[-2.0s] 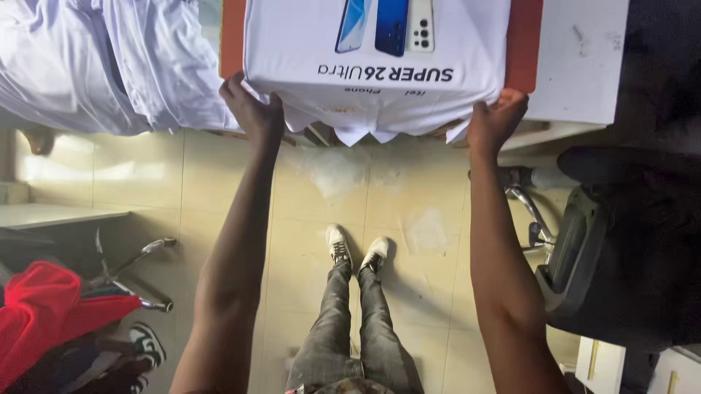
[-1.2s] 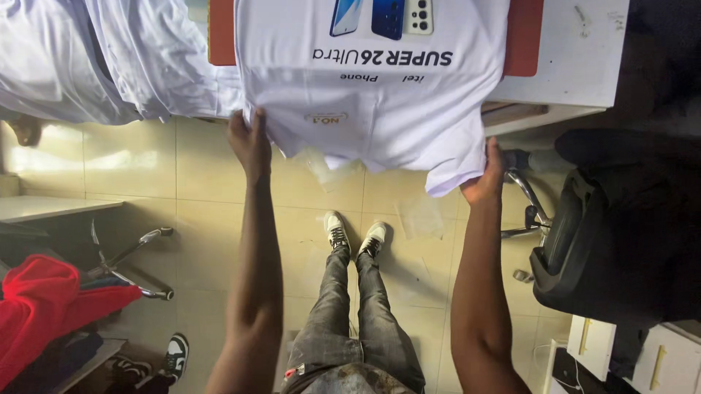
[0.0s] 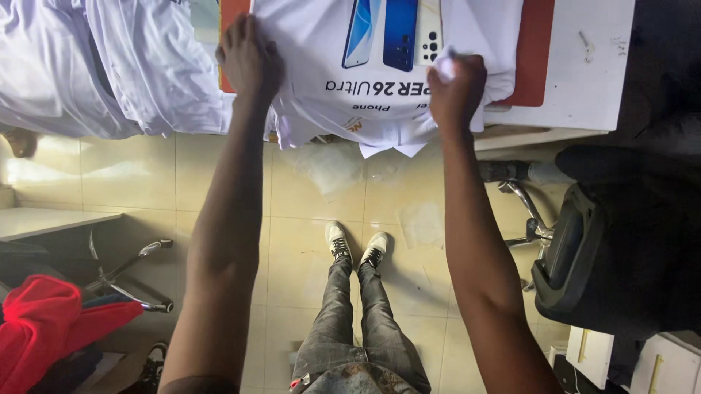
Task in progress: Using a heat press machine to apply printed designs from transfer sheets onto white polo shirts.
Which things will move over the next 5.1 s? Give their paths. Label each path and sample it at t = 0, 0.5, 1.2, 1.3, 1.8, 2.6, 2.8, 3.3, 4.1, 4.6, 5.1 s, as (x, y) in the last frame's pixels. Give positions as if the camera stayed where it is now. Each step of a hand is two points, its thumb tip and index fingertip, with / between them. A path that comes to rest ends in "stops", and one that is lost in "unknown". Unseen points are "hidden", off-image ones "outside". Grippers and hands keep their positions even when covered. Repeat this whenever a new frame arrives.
white polo shirt with phone print: (383, 66) (381, 51) (375, 52) (378, 62) (380, 52) (379, 74) (374, 71) (378, 69) (373, 56) (372, 56) (347, 95)
left hand: (271, 49)/(252, 17) (291, 56)/(301, 36) (314, 70)/(279, 34) (315, 77)/(283, 43) (322, 107)/(280, 31) (318, 106)/(275, 34) (318, 109)/(269, 32) (318, 107)/(270, 31) (318, 111)/(277, 44) (319, 115)/(277, 41) (316, 111)/(286, 79)
right hand: (431, 69)/(449, 51) (446, 77)/(439, 65) (418, 79)/(412, 64) (423, 86)/(416, 72) (404, 82)/(396, 67) (445, 73)/(439, 65) (438, 77)/(433, 58) (416, 81)/(398, 68) (361, 84)/(348, 80) (352, 85)/(348, 90) (348, 88)/(345, 84)

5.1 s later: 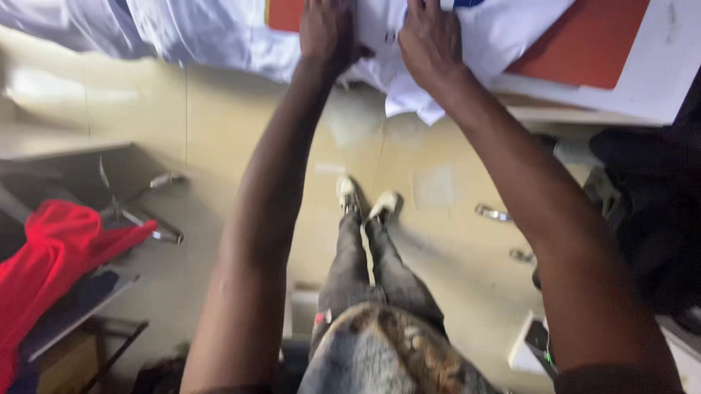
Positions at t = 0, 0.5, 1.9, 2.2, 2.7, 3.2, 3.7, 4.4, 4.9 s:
white polo shirt with phone print: (411, 44) (439, 25) (460, 18) stops
left hand: (372, 57)/(345, 14) (377, 55)/outside (483, 98)/(496, 59) (481, 88)/(498, 54) (449, 83)/(445, 40) (413, 79)/(414, 33) (406, 76)/(411, 28) (400, 76)/(416, 26) (383, 59)/(391, 26)
right hand: (415, 36)/(412, 30) (497, 72)/(496, 56) (534, 10)/(530, 16) outside (515, 19)/(520, 8) (429, 16)/(435, 20) (433, 17)/(434, 15) (421, 19)/(431, 10) (409, 6)/(415, 8)

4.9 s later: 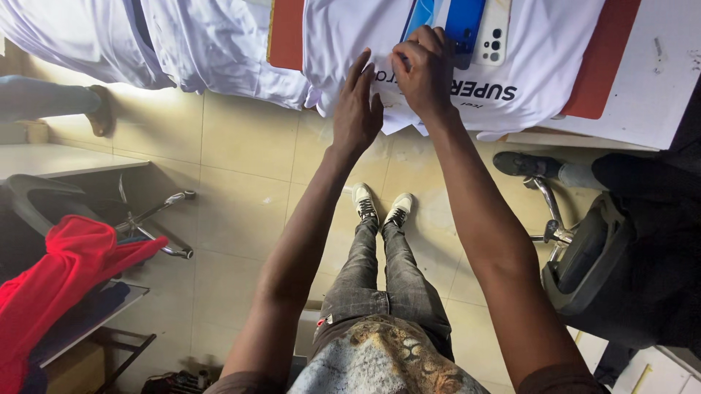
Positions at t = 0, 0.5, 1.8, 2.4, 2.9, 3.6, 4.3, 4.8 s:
white polo shirt with phone print: (438, 57) (426, 62) (440, 61) (437, 65) (449, 66) (447, 60) (449, 61) (457, 61)
clear transfer film sheet: (455, 26) (442, 28) (455, 35) (461, 40) (448, 35) (415, 25) (386, 12) (297, 26)
left hand: (371, 97)/(376, 69) (376, 88)/(380, 65) (382, 93)/(381, 69) (473, 126)/(488, 99) (462, 38)/(454, 50) (378, 4)/(382, 13) (354, 1)/(359, 13) (253, 70)/(260, 82)
right hand: (392, 52)/(396, 53) (436, 34)/(437, 41) (502, 56)/(507, 51) (517, 57)/(507, 55) (538, 60)/(543, 45) (533, 66)/(543, 47) (532, 69)/(543, 49) (556, 78)/(571, 53)

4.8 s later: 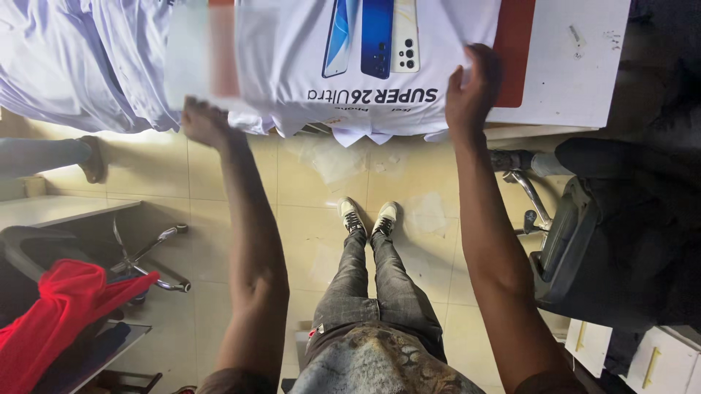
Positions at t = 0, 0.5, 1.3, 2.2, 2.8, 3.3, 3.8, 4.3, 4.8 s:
white polo shirt with phone print: (370, 66) (365, 68) (368, 53) (367, 53) (367, 54) (362, 55) (366, 53) (363, 51) (336, 124)
clear transfer film sheet: (221, 55) (225, 81) hidden hidden hidden hidden hidden hidden hidden
left hand: (190, 98)/(198, 108) (217, 138)/(207, 146) (238, 73)/(239, 53) (297, 65)/(269, 22) (295, 63)/(265, 26) (287, 66)/(257, 32) (294, 69)/(261, 33) (294, 66)/(270, 30) outside
right hand: (462, 69)/(466, 45) (485, 79)/(490, 71) (492, 81)/(498, 68) (444, 41)/(477, 10) (445, 54)/(475, 22) (441, 53)/(464, 14) (441, 48)/(477, 21) (416, 63)/(429, 37) outside

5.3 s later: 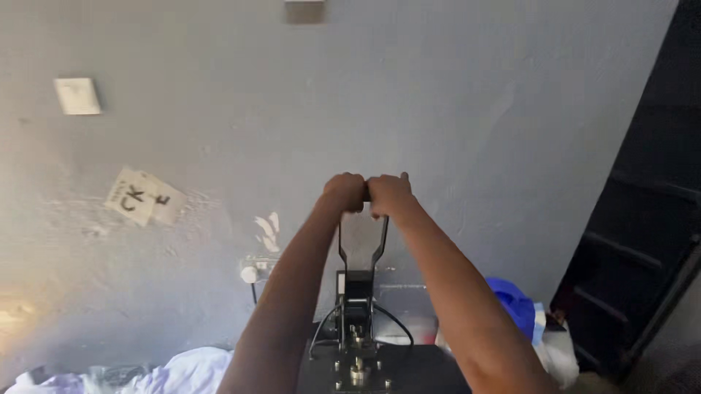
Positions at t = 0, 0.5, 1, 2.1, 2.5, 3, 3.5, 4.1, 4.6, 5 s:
black heat press lid with lever handle: (361, 361) (379, 385) outside outside outside outside outside outside outside outside
left hand: (360, 207)/(357, 199) (378, 216)/(374, 218) (385, 372)/(389, 380) outside outside outside outside (367, 385)/outside (386, 352)/(377, 336) (363, 215)/(364, 202)
right hand: (370, 217)/(374, 203) (376, 228)/(378, 221) (396, 384)/(387, 382) outside outside outside outside outside (391, 353)/(396, 344) (382, 208)/(385, 211)

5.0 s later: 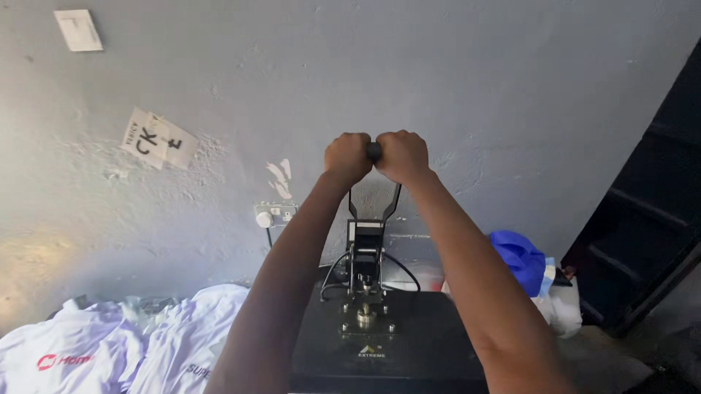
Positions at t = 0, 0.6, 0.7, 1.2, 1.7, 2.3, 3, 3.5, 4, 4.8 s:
black heat press lid with lever handle: (370, 331) (376, 315) stops
left hand: (365, 164)/(367, 151) (367, 138)/(371, 124) (366, 140)/(369, 121) (386, 316)/(383, 317) outside outside outside outside outside outside
right hand: (383, 157)/(385, 160) (391, 139)/(387, 118) (387, 147)/(386, 118) (383, 328)/(390, 332) outside outside outside outside outside outside

